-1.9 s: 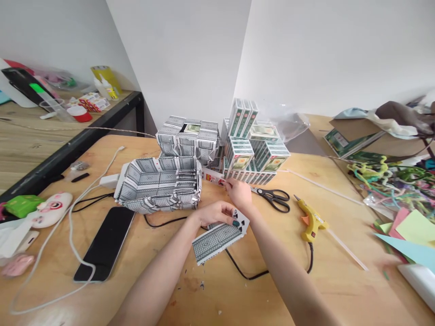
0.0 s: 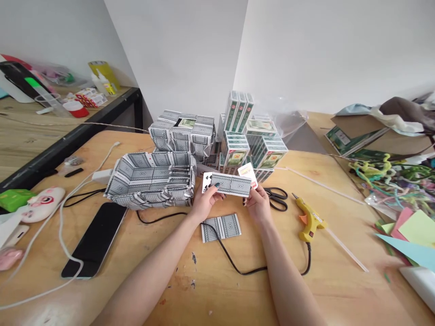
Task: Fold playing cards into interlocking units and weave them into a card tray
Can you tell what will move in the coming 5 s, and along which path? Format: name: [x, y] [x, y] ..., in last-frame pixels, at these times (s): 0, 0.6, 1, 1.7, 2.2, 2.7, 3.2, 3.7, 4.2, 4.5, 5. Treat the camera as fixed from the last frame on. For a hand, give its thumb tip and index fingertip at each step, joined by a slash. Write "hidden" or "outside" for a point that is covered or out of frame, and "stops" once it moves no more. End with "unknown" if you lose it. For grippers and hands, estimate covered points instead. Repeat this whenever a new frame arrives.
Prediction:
folded patterned card unit with spade end: [227, 185] [217, 182] [217, 182] [217, 182] [219, 184] [221, 186] [224, 187] stops
red and white printed card: [247, 174] [254, 182] [252, 184] [249, 186] stops
right hand: [249, 188]/[249, 188] [259, 188]/[262, 187] [259, 187]/[260, 190] [255, 188]/[257, 189] [255, 191]/[253, 191] [254, 191]/[252, 192] [250, 190]/[248, 190] [247, 189]/[246, 190] [246, 189]/[245, 191] [246, 189]/[246, 190] [242, 189]/[243, 199]

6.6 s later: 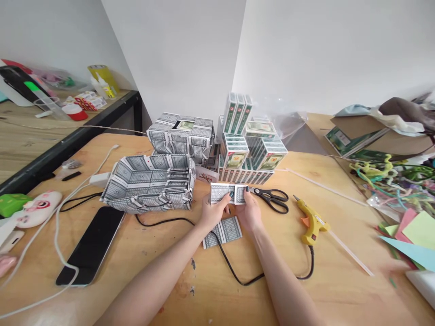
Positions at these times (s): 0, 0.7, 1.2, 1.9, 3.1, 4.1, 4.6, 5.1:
folded patterned card unit with spade end: [227, 194] [230, 194] [229, 193] [240, 192] [230, 199] [228, 203] stops
left hand: [230, 195]/[228, 200] [234, 199]/[230, 203] [232, 196]/[229, 201] [235, 205]/[227, 216] [219, 183]/[215, 187] [217, 184]/[215, 187] stops
right hand: [244, 190]/[237, 190] [251, 189]/[240, 192] [246, 190]/[241, 200] [256, 187]/[254, 185] [241, 193]/[238, 193] unknown

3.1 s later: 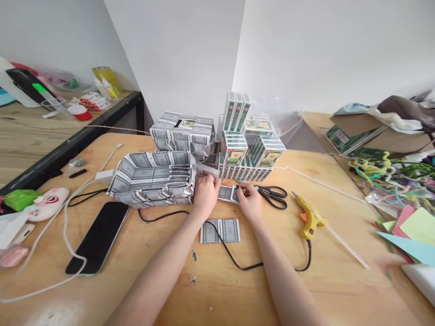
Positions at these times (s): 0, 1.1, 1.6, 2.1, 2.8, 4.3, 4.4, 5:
left hand: [219, 180]/[215, 184] [218, 180]/[215, 184] [218, 178]/[214, 183] [215, 179]/[214, 182] [221, 187]/[217, 184] [233, 217]/[230, 213] [227, 226]/[226, 218] [218, 240]/[221, 224]

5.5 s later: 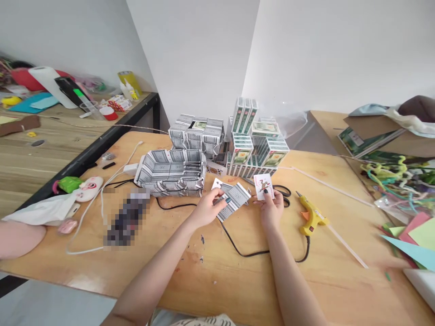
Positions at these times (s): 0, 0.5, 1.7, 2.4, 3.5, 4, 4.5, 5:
folded black-and-white patterned card unit: [231, 201] [229, 202] [230, 203] [236, 202] [238, 216] [229, 201] [230, 202] [229, 195]
joker playing card: [264, 187] [257, 191] [250, 189] [251, 193] [262, 189] [260, 188] [263, 193] [259, 191]
left hand: [229, 202]/[228, 200] [229, 203]/[227, 199] [231, 203]/[229, 204] [233, 210]/[231, 190] [235, 216]/[232, 211] [228, 201]/[222, 182] [230, 203]/[230, 195] [226, 195]/[224, 188]
right hand: [266, 192]/[270, 192] [263, 191]/[263, 191] [255, 193]/[252, 192] [257, 195]/[254, 190] [266, 192]/[268, 193] [265, 193]/[267, 193] [270, 193]/[273, 192] [265, 193]/[268, 187]

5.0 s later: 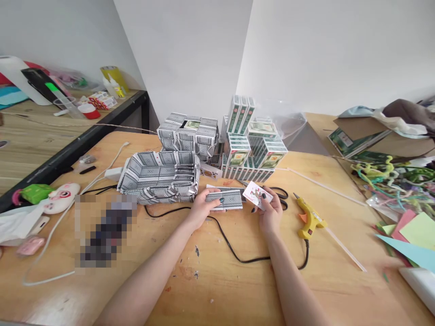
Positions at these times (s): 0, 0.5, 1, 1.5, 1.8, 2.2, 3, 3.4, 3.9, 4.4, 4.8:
joker playing card: [257, 195] [252, 199] [250, 200] [250, 202] [249, 205] [247, 205] [246, 205] [248, 205] [248, 205] [249, 203] [249, 200]
right hand: [263, 197]/[265, 190] [256, 199]/[257, 193] [253, 199]/[253, 196] [255, 201]/[254, 197] [254, 203]/[253, 200] [253, 202]/[252, 200] [248, 203]/[247, 200] [247, 203]/[245, 201] [246, 203]/[244, 201] [247, 202]/[245, 196] [241, 202]/[239, 203]

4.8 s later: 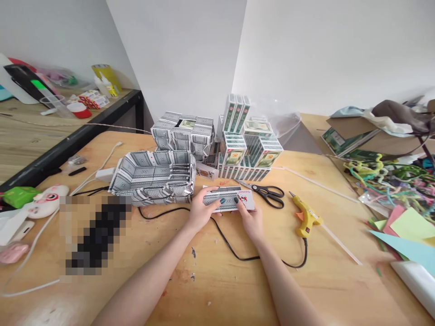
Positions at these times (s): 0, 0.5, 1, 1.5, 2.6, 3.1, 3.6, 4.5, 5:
folded black-and-white patterned card unit: [224, 201] [222, 203] [220, 203] [222, 205] [256, 191] [253, 186] [250, 188] stops
left hand: [223, 201]/[218, 189] [223, 202]/[220, 193] [222, 202]/[221, 195] [222, 202]/[220, 196] [219, 199]/[220, 199] [216, 176]/[209, 178] [215, 178]/[205, 173] [220, 178]/[211, 176] [214, 192]/[211, 177]
right hand: [238, 201]/[235, 203] [235, 206]/[239, 191] [223, 211]/[237, 190] [239, 203]/[233, 193] [269, 194]/[263, 201] [272, 192]/[264, 199] [269, 191]/[262, 198] stops

